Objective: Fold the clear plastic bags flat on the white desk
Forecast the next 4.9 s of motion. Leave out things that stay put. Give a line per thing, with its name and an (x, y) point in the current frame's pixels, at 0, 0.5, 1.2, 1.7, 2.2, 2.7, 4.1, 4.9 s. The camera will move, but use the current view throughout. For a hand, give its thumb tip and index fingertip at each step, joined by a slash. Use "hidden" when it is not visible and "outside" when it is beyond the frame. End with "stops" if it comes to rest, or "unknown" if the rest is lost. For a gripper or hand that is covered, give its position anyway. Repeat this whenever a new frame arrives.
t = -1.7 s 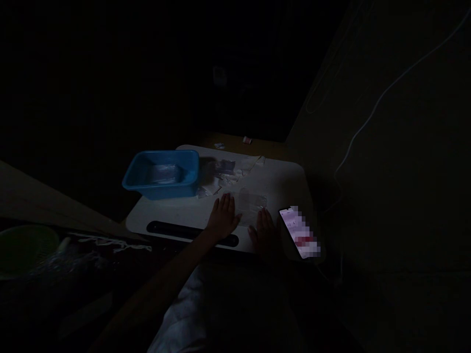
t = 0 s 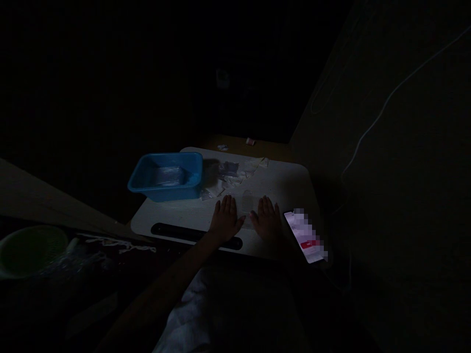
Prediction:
clear plastic bag: (247, 210) (249, 210) (246, 208) (249, 211) (245, 209) (249, 210) (259, 210) (249, 215)
left hand: (244, 217)/(234, 200) (246, 213)/(244, 200) (244, 214)/(237, 197) unknown
right hand: (251, 212)/(260, 200) (251, 213)/(258, 199) (247, 215)/(254, 201) (260, 197)/(266, 205) (244, 216)/(249, 202) (258, 211)/(262, 199) (285, 200)/(280, 189) (263, 213)/(261, 212)

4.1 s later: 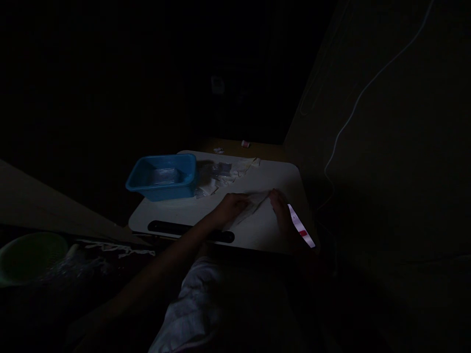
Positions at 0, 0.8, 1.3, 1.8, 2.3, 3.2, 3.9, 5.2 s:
clear plastic bag: (250, 206) (241, 211) (242, 211) (242, 212) (242, 213) (241, 216) (241, 212) (244, 212)
left hand: (249, 202)/(252, 208) (233, 205)/(233, 203) (231, 208)/(230, 207) (230, 208)/(231, 207) (228, 208)/(229, 208) (224, 210)/(227, 211) (227, 208)/(228, 197) (231, 213)/(231, 199)
right hand: (275, 195)/(270, 186) (253, 208)/(252, 208) (252, 206)/(252, 208) (253, 209)/(253, 209) (252, 212)/(251, 211) (254, 211)/(253, 214) (255, 212)/(252, 202) (265, 204)/(261, 199)

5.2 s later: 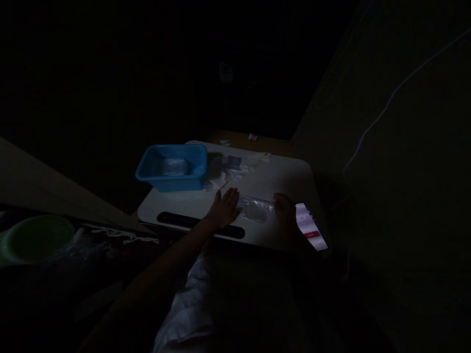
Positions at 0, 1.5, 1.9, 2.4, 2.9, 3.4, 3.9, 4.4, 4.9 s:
clear plastic bag: (253, 208) (250, 207) (250, 207) (243, 204) (249, 207) (252, 207) (243, 204) (251, 208) (253, 208)
right hand: (276, 201)/(272, 195) (259, 209)/(269, 198) (260, 209)/(271, 198) (242, 209)/(248, 193) (252, 211)/(260, 198) (262, 212)/(274, 200) (240, 212)/(247, 197) (258, 213)/(266, 201) (265, 210)/(279, 200)

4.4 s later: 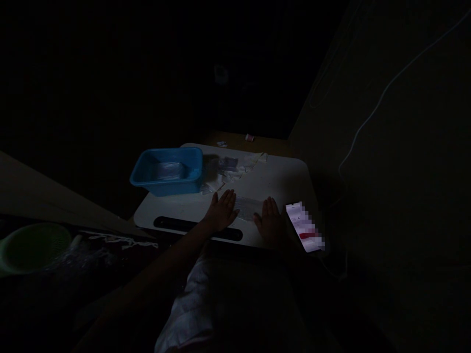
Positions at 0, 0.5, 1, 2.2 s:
left hand: (237, 210)/(236, 195) (237, 210)/(237, 196) (237, 210)/(235, 195) (254, 216)/(251, 202)
right hand: (255, 214)/(264, 201) (262, 211)/(276, 200) (245, 217)/(253, 201) unknown

